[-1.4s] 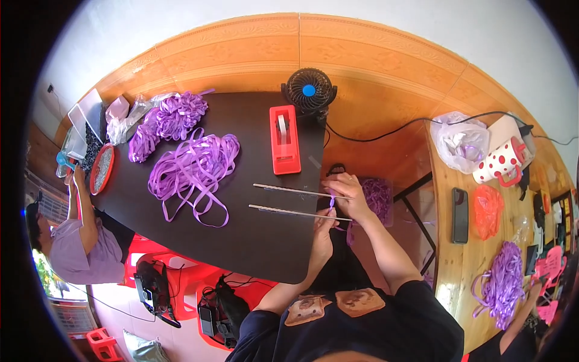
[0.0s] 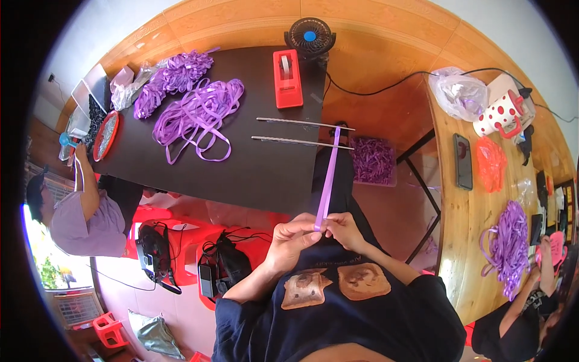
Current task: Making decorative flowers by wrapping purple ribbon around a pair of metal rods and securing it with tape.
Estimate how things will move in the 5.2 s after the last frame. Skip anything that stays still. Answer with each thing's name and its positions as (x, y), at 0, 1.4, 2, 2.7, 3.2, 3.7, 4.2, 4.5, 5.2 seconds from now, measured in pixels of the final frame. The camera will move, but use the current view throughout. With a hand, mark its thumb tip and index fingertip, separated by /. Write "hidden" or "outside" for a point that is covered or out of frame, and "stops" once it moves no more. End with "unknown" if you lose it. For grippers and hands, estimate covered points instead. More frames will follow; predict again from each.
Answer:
purple ribbon strip: (328, 181) (330, 181) (336, 165) (334, 166) (330, 171) (344, 133) (332, 125) (333, 150) (332, 162)
left hand: (319, 238)/(322, 229) (324, 214)/(323, 214) (333, 177)/(345, 173) (326, 134)/(337, 127) (325, 143)/(337, 136) (328, 145)/(335, 143) (332, 143)/(331, 131) (334, 142)/(338, 135) (328, 200)/(335, 201)
right hand: (323, 221)/(318, 226) (347, 183)/(348, 173) (337, 204)/(333, 195) (335, 203)/(332, 195) (329, 204)/(327, 199) (348, 101)/(345, 96) (332, 122)/(332, 124) (333, 143)/(332, 146) (328, 183)/(328, 188)

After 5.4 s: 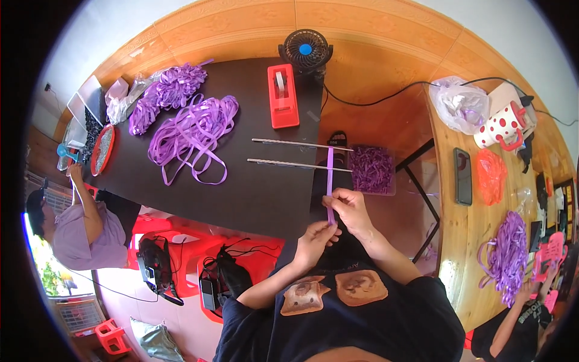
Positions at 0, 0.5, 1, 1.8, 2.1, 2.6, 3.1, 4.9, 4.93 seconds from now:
purple ribbon strip: (330, 184) (330, 184) (331, 185) (330, 188) (326, 158) (334, 163) stops
left hand: (331, 226)/(337, 227) (331, 229)/(332, 231) (329, 230)/(334, 233) (322, 229)/(328, 223) (335, 202)/(334, 190) (332, 167)/(325, 153) (333, 171)/(335, 163) (309, 164)/(336, 170) (309, 164)/(336, 170)
right hand: (326, 200)/(327, 206) (325, 200)/(327, 204) (328, 201)/(328, 204) (329, 231)/(326, 221) (337, 179)/(334, 167) (331, 141)/(331, 146) (337, 173)/(333, 175) (342, 180)/(339, 184) (349, 178)/(346, 179)

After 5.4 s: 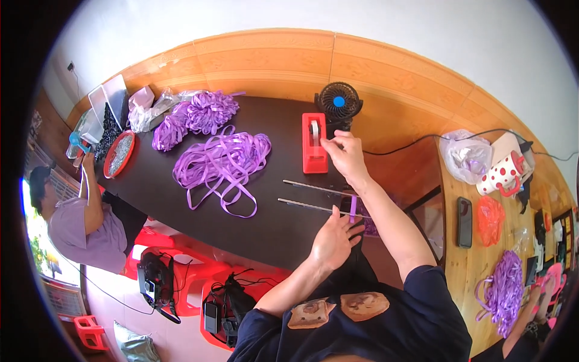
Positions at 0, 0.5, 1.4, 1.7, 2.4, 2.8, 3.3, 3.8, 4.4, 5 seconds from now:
piece of clear tape: hidden (312, 150) (352, 194) hidden hidden hidden hidden hidden hidden hidden
right hand: (323, 144)/(328, 146) (315, 150)/(316, 154) (358, 196)/(361, 200) (356, 209)/(359, 210) (350, 210)/(362, 209) (346, 203)/(362, 204) (361, 202)/(366, 207) (358, 209)/(352, 209) (346, 208)/(341, 205) (354, 205)/(356, 185)

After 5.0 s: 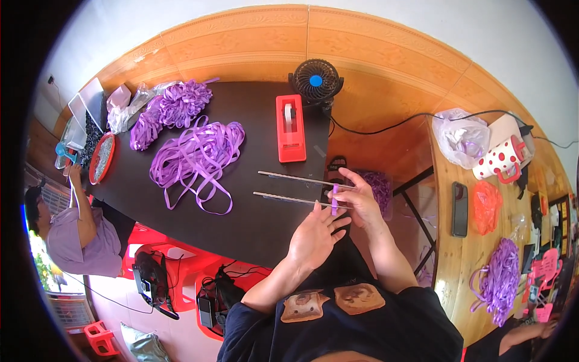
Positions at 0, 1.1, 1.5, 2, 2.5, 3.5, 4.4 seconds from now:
purple ribbon strip: (335, 200) (334, 198) (334, 203) (333, 198) (334, 199) (351, 207) hidden
left hand: (314, 204)/(341, 205) (313, 202)/(341, 206) (314, 202)/(340, 205) (313, 202)/(339, 205) (313, 203)/(340, 206) (331, 242)/(350, 239) (319, 265)/(324, 258)
right hand: (338, 195)/(341, 171) (345, 188)/(340, 177) (329, 195)/(330, 192) (342, 199)/(339, 194) (335, 193)/(319, 181) (357, 191)/(345, 171) (336, 252)/(333, 245)

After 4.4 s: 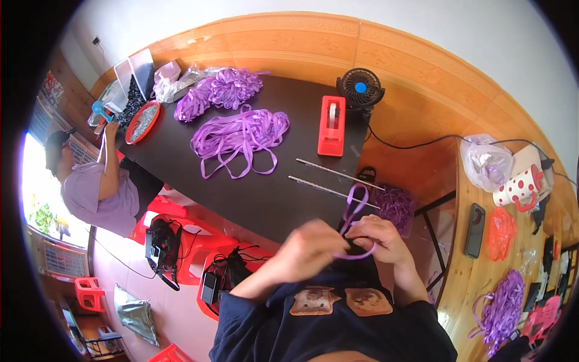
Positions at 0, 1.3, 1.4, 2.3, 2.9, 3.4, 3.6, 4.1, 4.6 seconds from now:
purple ribbon strip: (353, 217) (375, 249) (378, 246) (377, 207) (364, 196) (359, 216) (356, 226) (354, 226) (350, 232)
left hand: (338, 251)/(343, 245) (384, 242)/(389, 244) (384, 243)/(389, 244) (372, 214)/(380, 212) (362, 202)/(368, 197) (356, 241)/(361, 240) (348, 253)/(355, 253) (336, 264)/(344, 267) (342, 270)/(346, 265)
right hand: (355, 244)/(353, 237) (411, 234)/(402, 217) (396, 248)/(389, 231) (387, 189)/(385, 180) (370, 182)/(366, 174) (359, 221)/(357, 215) (350, 244)/(347, 242) (346, 260)/(344, 265) (333, 286)/(331, 287)

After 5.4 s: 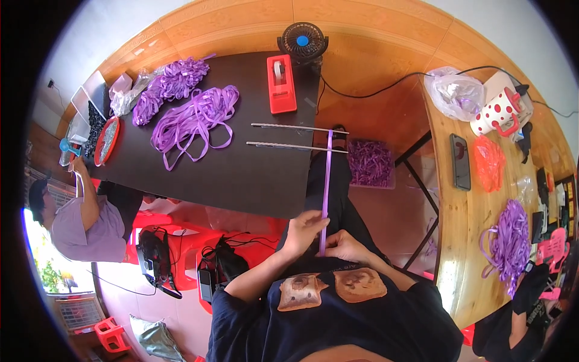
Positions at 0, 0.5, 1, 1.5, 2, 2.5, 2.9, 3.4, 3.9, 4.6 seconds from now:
purple ribbon strip: (327, 190) (329, 192) (328, 171) (329, 169) (330, 168) (338, 119) (331, 130) (331, 150) (330, 160) (332, 173)
left hand: (325, 222)/(323, 217) (330, 174)/(336, 167) (325, 176)/(335, 181) (326, 191)/(336, 195) (327, 210)/(338, 220) (334, 181)/(339, 178) (330, 154)/(326, 142) (331, 144)/(336, 141) (326, 189)/(334, 191) (331, 220)/(336, 223)
right hand: (321, 256)/(320, 253) (323, 258)/(322, 256) (356, 187)/(351, 175) (334, 184)/(330, 166) (330, 191)/(328, 181) (332, 95)/(332, 98) (331, 112)/(330, 114) (329, 144)/(327, 145) (346, 174)/(345, 165) (331, 193)/(329, 188)

